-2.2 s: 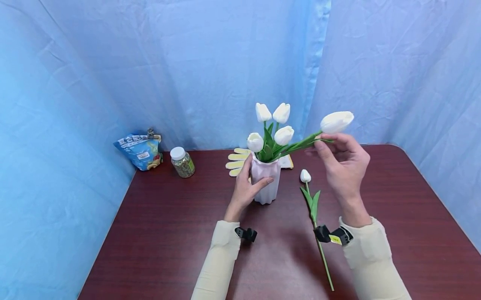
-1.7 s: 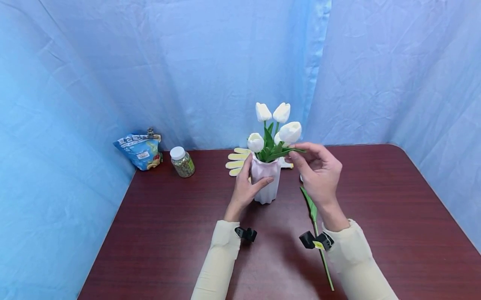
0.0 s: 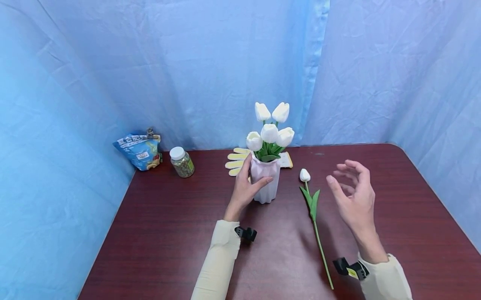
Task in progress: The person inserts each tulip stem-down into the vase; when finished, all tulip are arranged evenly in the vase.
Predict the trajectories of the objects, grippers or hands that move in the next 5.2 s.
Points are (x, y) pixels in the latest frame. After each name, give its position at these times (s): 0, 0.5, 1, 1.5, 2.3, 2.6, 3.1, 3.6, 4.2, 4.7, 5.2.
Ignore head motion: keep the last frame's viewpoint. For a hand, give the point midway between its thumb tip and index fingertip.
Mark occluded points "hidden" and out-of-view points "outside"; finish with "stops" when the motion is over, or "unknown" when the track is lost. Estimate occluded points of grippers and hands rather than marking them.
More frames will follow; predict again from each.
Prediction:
white tulip with green stem: (313, 216) (313, 216) (313, 216) (313, 216) (313, 217) (313, 217) (319, 211) (329, 206) (342, 201) (352, 199) (363, 192)
right hand: (340, 168) (338, 188) (330, 205) (325, 216) (317, 228) (315, 230) (319, 224) (325, 220) (331, 213) (336, 205) (343, 196)

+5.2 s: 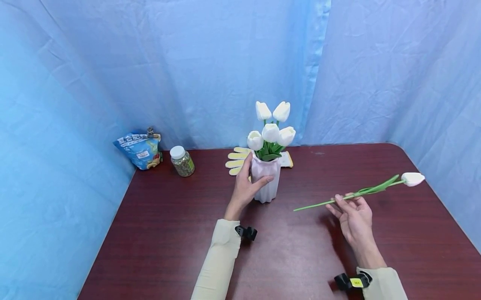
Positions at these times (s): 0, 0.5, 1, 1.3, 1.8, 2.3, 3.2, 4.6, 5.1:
white tulip with green stem: (365, 192) (372, 184) (376, 174) (380, 167) (380, 153) (371, 139) (352, 132) (351, 121) (347, 121)
right hand: (343, 196) (347, 187) (351, 177) (353, 170) (351, 156) (340, 145) (322, 139) (303, 138) (298, 140)

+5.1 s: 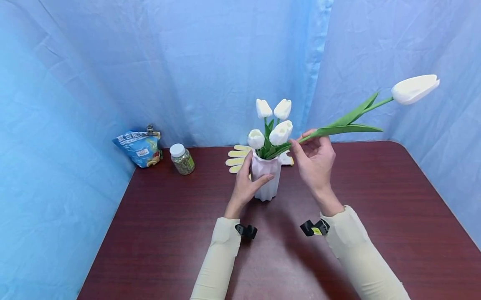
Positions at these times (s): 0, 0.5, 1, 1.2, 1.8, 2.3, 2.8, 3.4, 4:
white tulip with green stem: (349, 119) (343, 116) (335, 122) (342, 129) (341, 134) (339, 132) (323, 130) (301, 134) (295, 134)
right hand: (299, 138) (297, 138) (291, 142) (294, 143) (338, 138) (354, 137) (330, 135) (304, 143) unknown

